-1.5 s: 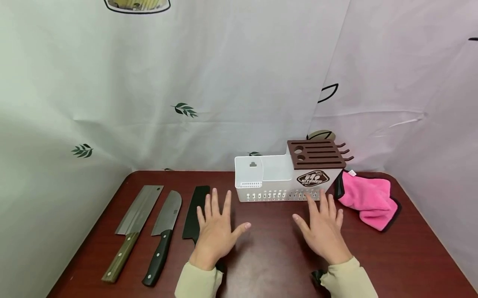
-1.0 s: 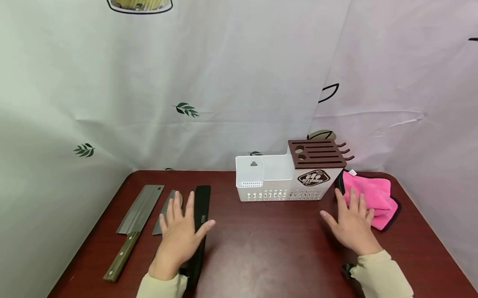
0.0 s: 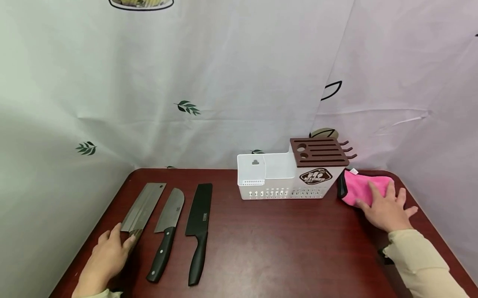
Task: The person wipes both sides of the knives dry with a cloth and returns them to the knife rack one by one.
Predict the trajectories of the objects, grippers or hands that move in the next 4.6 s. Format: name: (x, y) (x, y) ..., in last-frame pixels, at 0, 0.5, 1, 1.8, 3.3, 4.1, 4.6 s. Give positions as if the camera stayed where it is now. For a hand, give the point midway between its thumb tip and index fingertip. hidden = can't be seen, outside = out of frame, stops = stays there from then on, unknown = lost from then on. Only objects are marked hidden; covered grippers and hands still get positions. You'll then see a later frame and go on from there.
wooden-handled cleaver: (138, 222) (138, 222) (139, 221) (140, 221) (141, 214) (146, 205) (161, 199)
pink cloth with black trim: (370, 194) (370, 194) (370, 194) (367, 195) (371, 195) (397, 175) (389, 170)
left hand: (120, 234) (118, 252) (115, 263) (115, 266) (127, 243) (131, 233) (148, 230)
right hand: (365, 192) (365, 192) (364, 193) (364, 193) (379, 195) (414, 178) (406, 172)

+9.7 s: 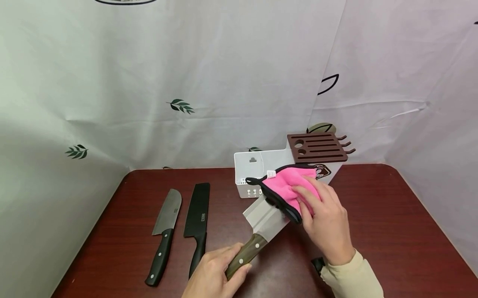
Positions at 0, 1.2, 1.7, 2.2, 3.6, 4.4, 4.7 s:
pink cloth with black trim: (291, 190) (263, 213) (253, 223) (255, 222) (290, 193) (296, 191) (289, 194)
left hand: (247, 261) (249, 259) (247, 264) (248, 264) (248, 264) (244, 258) (240, 254)
right hand: (293, 194) (265, 218) (255, 230) (256, 230) (292, 197) (299, 195) (293, 199)

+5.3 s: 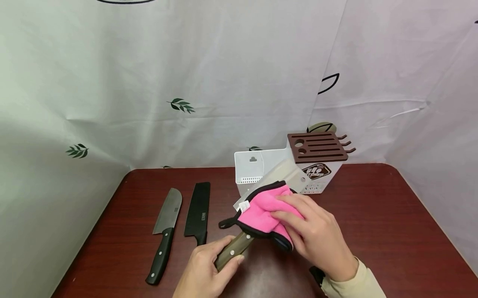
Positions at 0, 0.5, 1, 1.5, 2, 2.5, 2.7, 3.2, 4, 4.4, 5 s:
wooden-handled cleaver: (255, 214) (247, 204) (238, 198) (232, 196) (233, 196) (240, 201) (240, 202) (240, 204) (244, 209) (251, 210) (263, 222)
pink cloth with black trim: (268, 213) (266, 221) (283, 202) (289, 194) (290, 194) (287, 195) (281, 199) (267, 204) (256, 209) (268, 196) (299, 181)
left hand: (239, 251) (232, 248) (223, 242) (223, 242) (227, 244) (230, 246) (230, 248) (231, 254) (234, 256) (235, 265) (240, 276)
right hand: (272, 220) (272, 228) (290, 206) (297, 199) (296, 199) (293, 200) (289, 202) (270, 210) (254, 216) (267, 198) (297, 183)

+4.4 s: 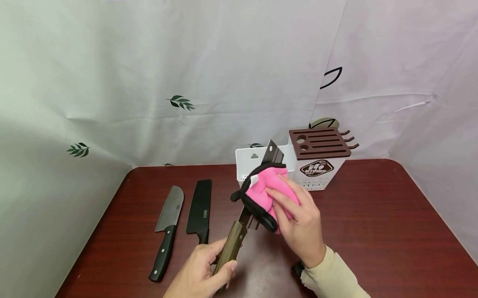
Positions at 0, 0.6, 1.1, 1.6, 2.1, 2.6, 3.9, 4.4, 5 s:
wooden-handled cleaver: (252, 209) (264, 220) (260, 216) (252, 210) (246, 205) (247, 206) (256, 213) (263, 219) (266, 221)
pink cloth with black trim: (269, 194) (301, 178) (300, 182) (280, 191) (267, 203) (264, 211) (273, 199) (291, 188) (306, 183)
left hand: (236, 264) (241, 274) (240, 267) (236, 262) (234, 259) (235, 260) (241, 263) (243, 269) (245, 272)
right hand: (267, 196) (298, 181) (296, 183) (280, 194) (268, 208) (264, 217) (272, 203) (288, 190) (300, 183)

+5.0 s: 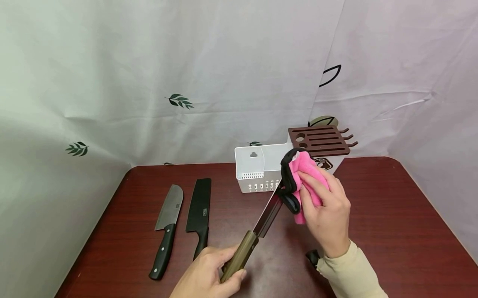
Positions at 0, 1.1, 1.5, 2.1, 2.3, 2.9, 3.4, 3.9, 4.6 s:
wooden-handled cleaver: (265, 219) (251, 207) (244, 201) (239, 195) (238, 192) (230, 168) (259, 144) (267, 141) (272, 129)
pink cloth with black trim: (305, 181) (274, 197) (266, 204) (268, 203) (269, 202) (276, 208) stops
left hand: (244, 269) (239, 253) (234, 246) (226, 242) (221, 235) (202, 204) (221, 169) (228, 159) (234, 135)
right hand: (299, 181) (270, 198) (263, 205) (268, 204) (270, 204) (277, 208) stops

